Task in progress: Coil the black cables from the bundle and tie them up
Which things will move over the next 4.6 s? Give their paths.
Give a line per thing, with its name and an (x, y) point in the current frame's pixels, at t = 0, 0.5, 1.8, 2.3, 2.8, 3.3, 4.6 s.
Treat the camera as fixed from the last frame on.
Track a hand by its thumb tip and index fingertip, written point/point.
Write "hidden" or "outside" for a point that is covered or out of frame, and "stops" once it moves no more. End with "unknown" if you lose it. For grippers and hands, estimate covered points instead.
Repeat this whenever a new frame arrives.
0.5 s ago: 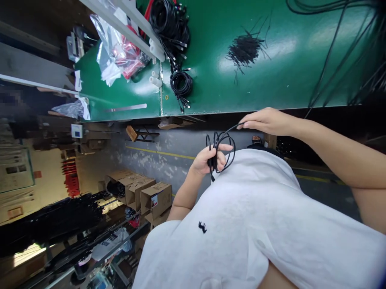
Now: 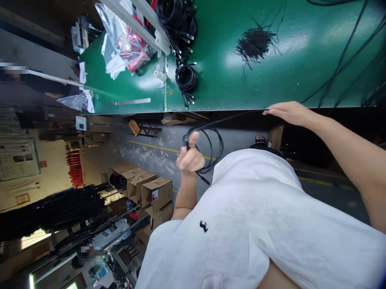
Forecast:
black cable: (206, 146) (221, 143) (207, 145) (217, 147) (223, 160) (210, 160) (226, 125)
left hand: (190, 139)/(199, 135) (232, 149)/(239, 151) (174, 140)/(188, 133) (235, 150)/(242, 152) (225, 176)/(226, 180) (209, 176)/(210, 178) (216, 122)/(222, 134)

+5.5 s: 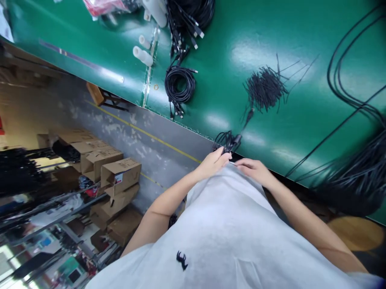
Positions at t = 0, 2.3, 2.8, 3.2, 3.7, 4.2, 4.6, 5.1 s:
black cable: (229, 141) hidden hidden hidden (192, 144) (219, 142) (216, 116) (180, 81)

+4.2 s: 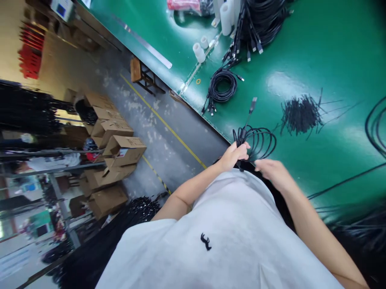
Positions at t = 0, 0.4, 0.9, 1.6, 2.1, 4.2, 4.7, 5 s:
black cable: (253, 143) (252, 121) (226, 82) (223, 81) (230, 87) hidden hidden hidden
black cable: hidden hidden hidden hidden hidden (265, 240) outside outside
left hand: (247, 144)/(247, 149) (249, 144)/(249, 142) (219, 93)/(221, 97) (209, 95)/(219, 94) (222, 170)/(226, 172) (252, 245)/(252, 240) (265, 277)/(283, 264) (242, 244)/(239, 238)
right hand: (255, 160)/(258, 167) (262, 145)/(273, 136) (239, 135)/(240, 139) (240, 166)/(239, 170) (277, 195)/(276, 196) (266, 240)/(261, 237) outside outside

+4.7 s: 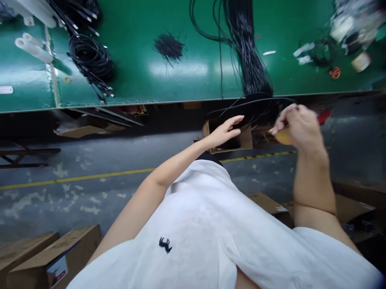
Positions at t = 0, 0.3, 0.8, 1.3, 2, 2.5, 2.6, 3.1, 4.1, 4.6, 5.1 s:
black cable: (271, 100) (259, 77) (225, 112) (171, 131) (141, 148) (174, 157) (168, 156) (146, 156) (150, 159) (168, 150) (124, 146)
left hand: (246, 131)/(247, 119) (228, 146)/(225, 148) (189, 143)/(196, 143) (161, 133)/(164, 140) (103, 175)/(110, 167) (168, 152)/(174, 157) (157, 151)/(163, 156) (126, 158)/(134, 148) (140, 146)/(151, 141) (167, 150)/(177, 157) (100, 148)/(109, 141)
right hand: (284, 104)/(280, 117) (301, 46)/(293, 57) (238, 90)/(235, 95) (199, 138)/(199, 139) (202, 149)/(206, 151) (176, 139)/(180, 141) (179, 129)/(182, 133) (206, 140)/(204, 139) (198, 157)/(200, 158) (174, 142)/(178, 146) (205, 144)/(207, 146)

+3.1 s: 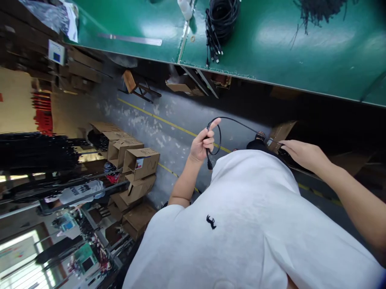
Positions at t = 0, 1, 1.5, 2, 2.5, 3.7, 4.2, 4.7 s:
black cable: (217, 131) (220, 136) (246, 138) (209, 115) (260, 139) (285, 92) (201, 112) (247, 128)
left hand: (206, 126)/(215, 121) (223, 122)/(232, 121) (246, 138)/(251, 149) (198, 111)/(206, 108) (262, 135)/(262, 149) (280, 87)/(273, 113) (173, 105)/(179, 90) (258, 134)/(261, 139)
right hand: (284, 145)/(281, 143) (264, 158)/(263, 159) (257, 134)/(255, 138) (281, 149)/(280, 152) (278, 130)/(275, 136) unknown

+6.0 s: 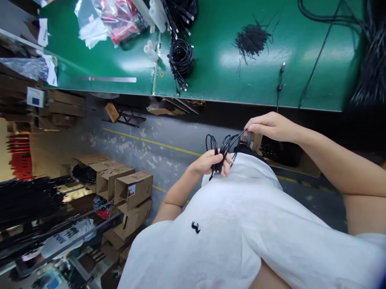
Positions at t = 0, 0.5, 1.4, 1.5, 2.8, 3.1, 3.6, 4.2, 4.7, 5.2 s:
black cable: (221, 149) (195, 140) (206, 148) (203, 147) (221, 172) (210, 147) (214, 161) (206, 137) (210, 109) (222, 92)
left hand: (223, 156)/(231, 162) (188, 131)/(193, 125) (189, 139)/(198, 131) (189, 138)/(197, 131) (220, 190)/(223, 189) (201, 149)/(204, 153) (204, 155)/(203, 165) (193, 133)/(198, 138) (200, 102)/(204, 110) (211, 85)/(214, 91)
right hand: (244, 129)/(244, 135) (264, 151)/(263, 153) (266, 135)/(266, 130) (268, 137)/(267, 129) (216, 167)/(216, 165) (215, 138)/(219, 146) (214, 147)/(209, 143) (214, 125)/(221, 134) (212, 104)/(216, 102) (217, 87)/(213, 86)

